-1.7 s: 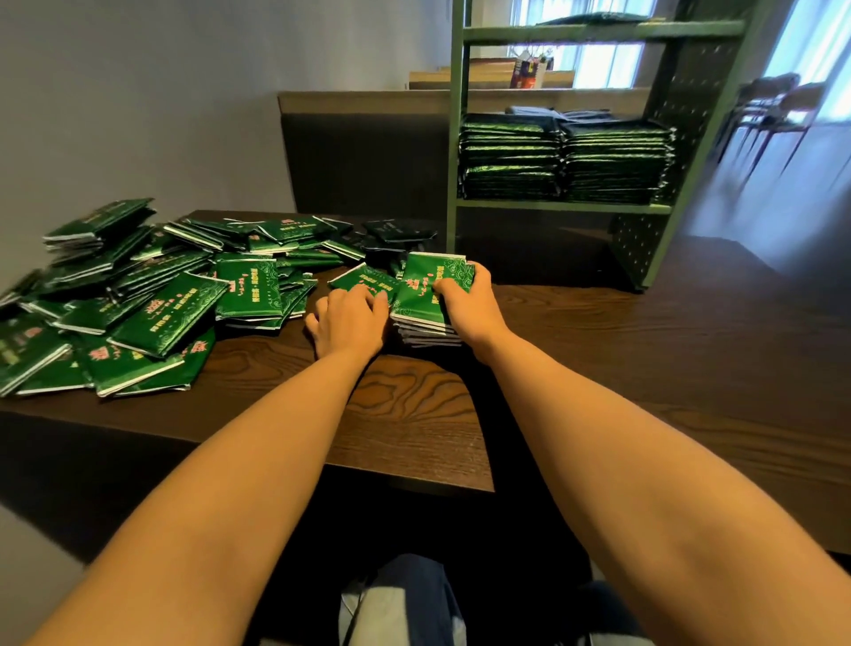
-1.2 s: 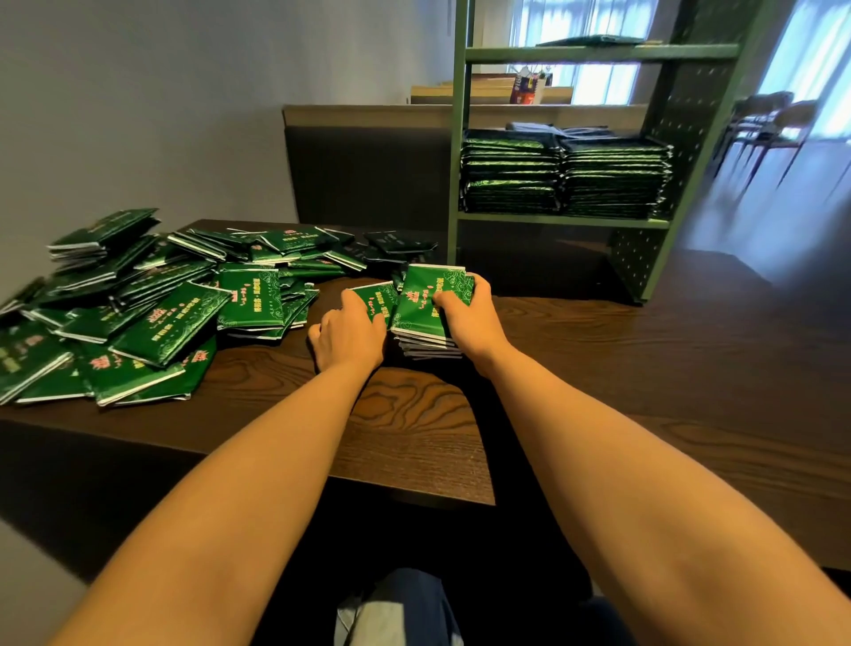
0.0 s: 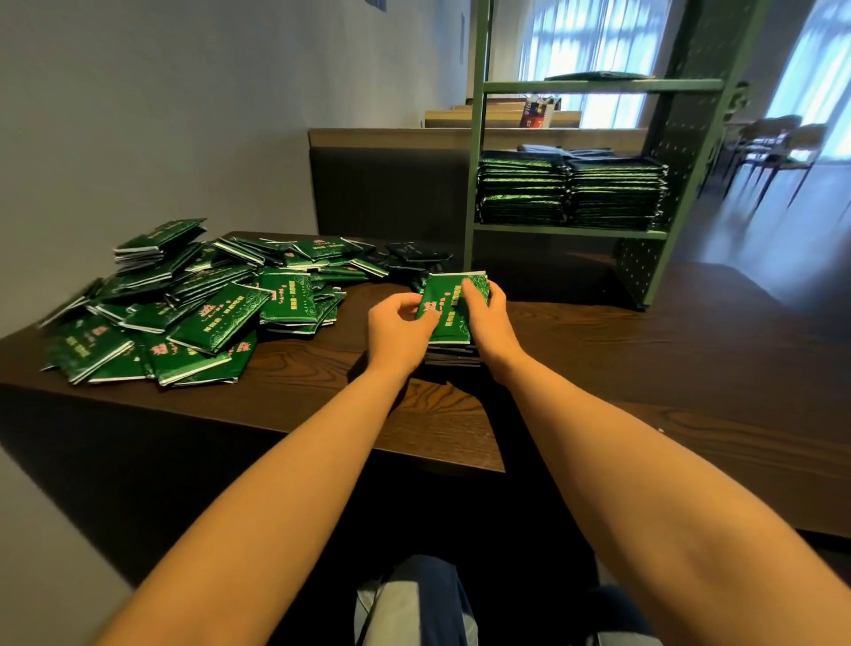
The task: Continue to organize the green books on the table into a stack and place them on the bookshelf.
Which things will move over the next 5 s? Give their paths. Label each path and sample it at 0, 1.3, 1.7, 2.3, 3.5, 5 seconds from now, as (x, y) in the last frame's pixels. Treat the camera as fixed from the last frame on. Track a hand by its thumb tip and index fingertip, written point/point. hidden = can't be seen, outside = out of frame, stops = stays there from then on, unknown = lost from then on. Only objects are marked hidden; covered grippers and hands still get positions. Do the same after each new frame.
stack of green books: (452, 324) (407, 323) (406, 320) (407, 323) (409, 320) (524, 324)
green book: (452, 305) (406, 307) (407, 306) hidden hidden hidden
green book: (286, 297) (317, 307) (352, 263) (409, 296) (414, 295) hidden
green book: (219, 317) (219, 317) (219, 317) (219, 317) (318, 356) (539, 341)
left hand: (431, 308)/(420, 297) (291, 311)/(294, 311) (322, 286)/(315, 277) (351, 305)/(360, 309) (315, 334)/(310, 330) (526, 309)/(503, 286)
right hand: (465, 283)/(478, 284) (407, 302)/(432, 287) (408, 298)/(443, 283) (403, 299)/(436, 289) (407, 293)/(445, 295) (528, 346)/(519, 292)

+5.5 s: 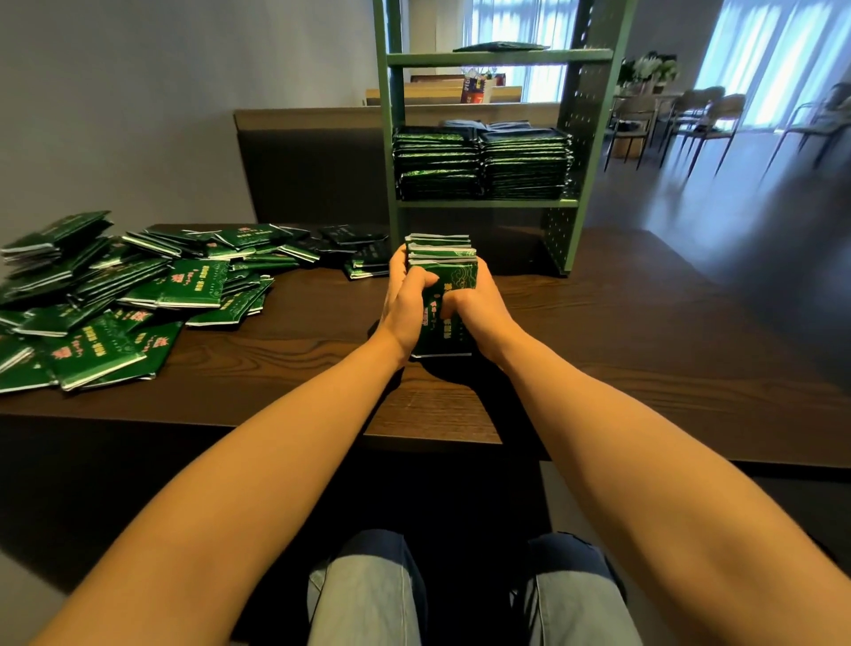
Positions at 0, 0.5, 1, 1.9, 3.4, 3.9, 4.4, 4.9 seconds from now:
stack of green books: (441, 294) (439, 296) (438, 281) (449, 308) (453, 208) (494, 63) (507, 30) (503, 54)
green book: (443, 309) (441, 306) (440, 285) hidden (455, 116) outside outside hidden
left hand: (437, 278)/(419, 253) (441, 274)/(416, 257) (425, 270)/(439, 262) (429, 326)/(436, 277) (449, 142)/(426, 179) outside/(456, 33) outside/(470, 8) outside/(469, 7)
right hand: (445, 315)/(449, 263) (436, 314)/(443, 268) (431, 294)/(444, 246) (458, 335)/(455, 292) (451, 201)/(446, 196) outside/(485, 18) outside outside/(511, 18)

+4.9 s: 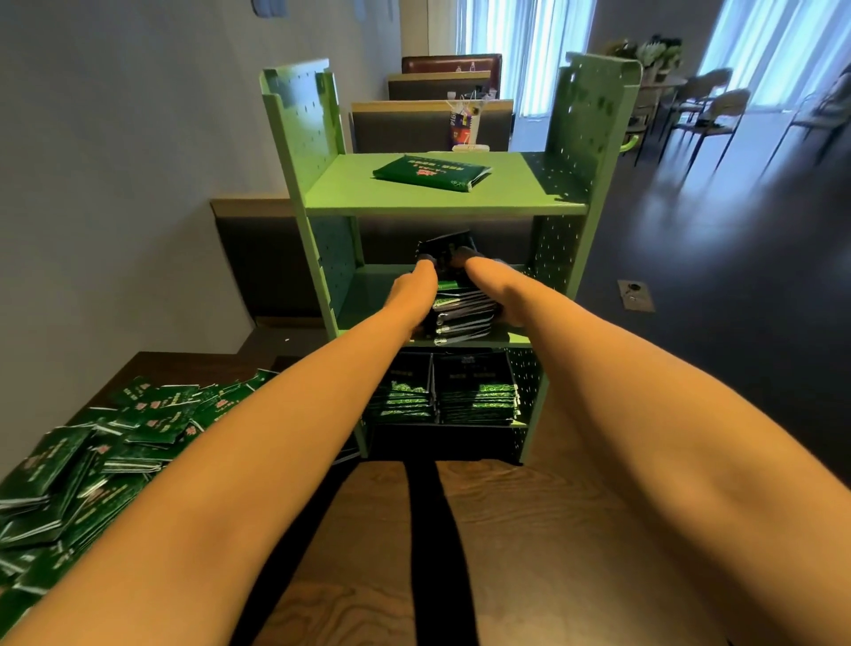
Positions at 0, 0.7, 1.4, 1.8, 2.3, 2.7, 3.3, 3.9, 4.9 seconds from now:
stack of green books: (455, 289) (401, 278) (385, 268) (381, 267) (382, 262) (378, 270) stops
left hand: (425, 258)/(418, 274) (382, 309)/(377, 279) (356, 274)/(363, 242) (353, 271)/(358, 236) (379, 293)/(374, 216) (397, 340)/(374, 337) (290, 506)/(276, 506) (210, 582)/(185, 556) (221, 581)/(226, 564)
right hand: (450, 263)/(459, 272) (395, 250)/(393, 265) (397, 245)/(399, 252) (386, 226)/(373, 238) (420, 246)/(414, 251) (423, 289)/(421, 299) (326, 469)/(323, 472) (271, 542)/(274, 532) (246, 523)/(260, 535)

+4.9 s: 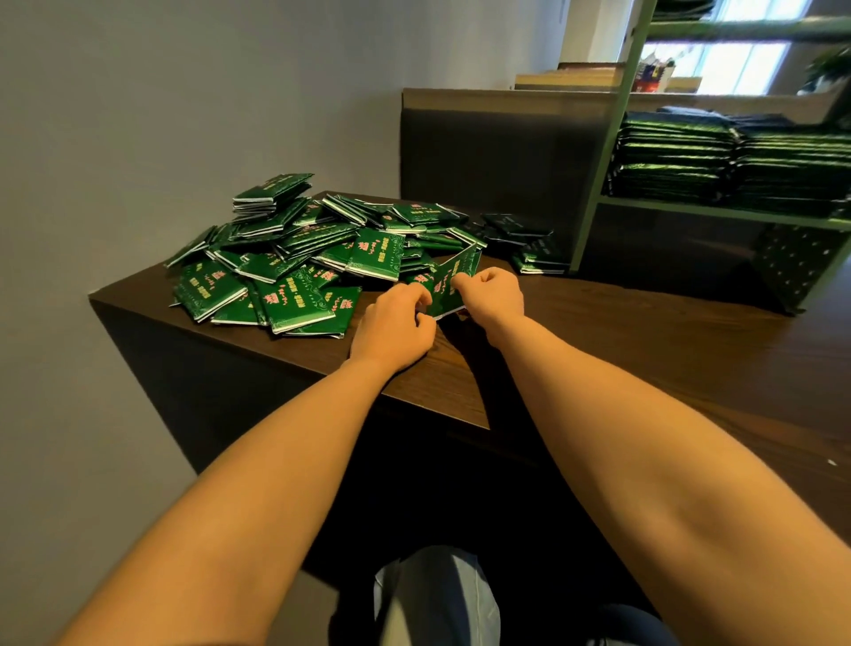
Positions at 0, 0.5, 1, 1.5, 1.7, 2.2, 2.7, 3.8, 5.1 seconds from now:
stack of green books: (448, 281) (437, 292) (443, 302) (479, 289) (519, 293) (513, 298) (538, 294) (537, 297) (491, 294)
green book: (294, 300) (296, 289) (328, 289) (481, 278) (521, 287) (513, 292) (539, 289) (538, 293) hidden
green book: hidden hidden hidden hidden (441, 281) (441, 281) (441, 281) (480, 295) (494, 287)
left hand: (425, 316)/(429, 306) (352, 310)/(330, 289) (356, 306)/(343, 292) (422, 266)/(431, 268) (482, 305)/(474, 286) (491, 323)/(500, 270) (504, 326)/(496, 264) (471, 300)/(449, 290) (404, 288)/(381, 266)
right hand: (454, 275)/(469, 288) (449, 295)/(450, 281) (451, 290)/(457, 277) (486, 273)/(479, 279) (527, 281)/(524, 288) (518, 280)/(521, 291) (547, 285)/(560, 271) (546, 286)/(542, 277) (498, 277)/(493, 268)

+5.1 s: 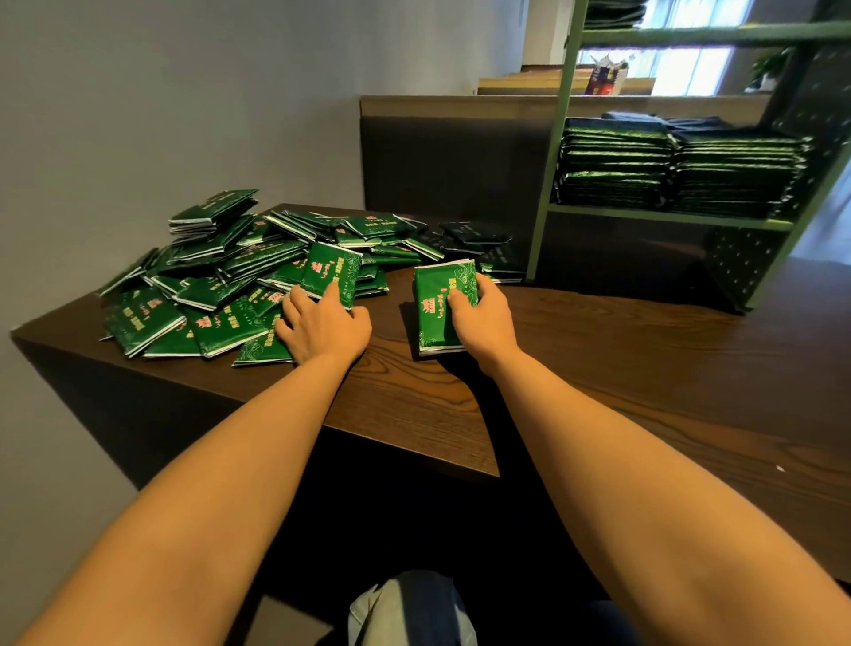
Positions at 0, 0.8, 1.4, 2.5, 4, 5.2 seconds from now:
stack of green books: (445, 309) (454, 305) (435, 308) (410, 320) (551, 302) (565, 316)
green book: (330, 272) (386, 289) (434, 290) hidden hidden hidden
green book: (263, 346) (263, 346) (263, 346) (404, 311) hidden hidden
left hand: (356, 306)/(332, 284) (359, 293)/(351, 273) (385, 301)/(396, 293) (315, 311)/(318, 299) (508, 280)/(487, 250) (469, 284)/(468, 273)
right hand: (451, 291)/(446, 282) (456, 288)/(467, 292) (438, 294)/(434, 293) (417, 301)/(440, 283) (567, 276)/(590, 274) (579, 292)/(609, 285)

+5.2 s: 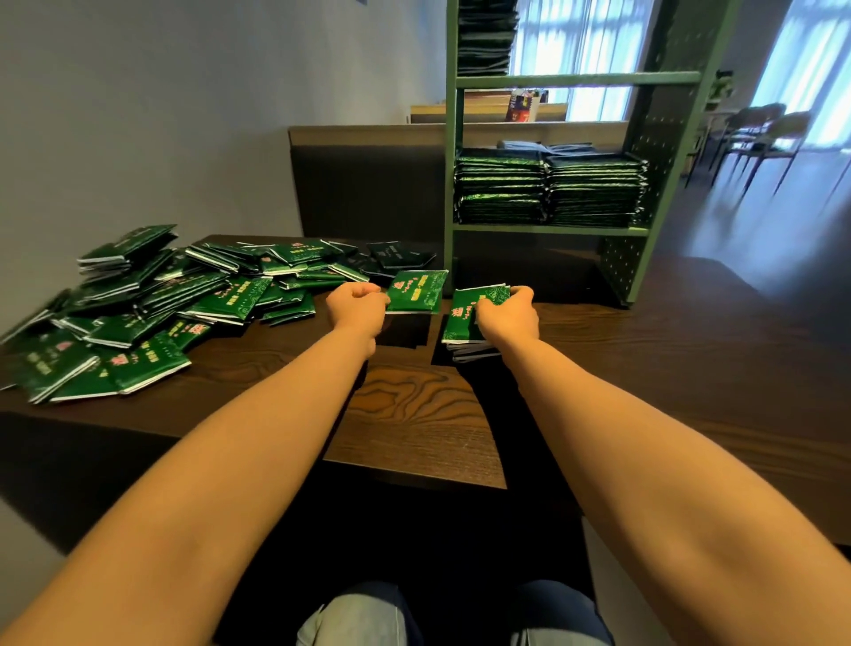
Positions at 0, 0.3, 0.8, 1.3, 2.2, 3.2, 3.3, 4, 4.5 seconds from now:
stack of green books: (475, 322) (463, 330) (465, 326) (439, 304) (465, 307) (465, 306) (465, 307) (420, 311) (351, 316)
green book: (415, 290) (444, 297) (458, 295) (439, 304) (467, 296) (467, 296) (466, 296) hidden hidden
green book: hidden hidden hidden hidden (420, 289) (415, 303) (412, 304) (418, 288) (351, 301)
left hand: (384, 300)/(381, 290) (418, 308)/(414, 304) (444, 330)/(432, 293) (428, 303)/(435, 272) (414, 309)/(407, 282) (408, 304)/(395, 290) (398, 298)/(387, 284) (404, 289)/(393, 278) (300, 295)/(308, 299)
right hand: (482, 300)/(510, 292) (489, 281)/(494, 297) (458, 305)/(468, 295) (435, 311)/(445, 272) (461, 296)/(463, 307) (462, 296)/(461, 304) (462, 296)/(460, 305) (443, 250)/(436, 292) (340, 299)/(359, 300)

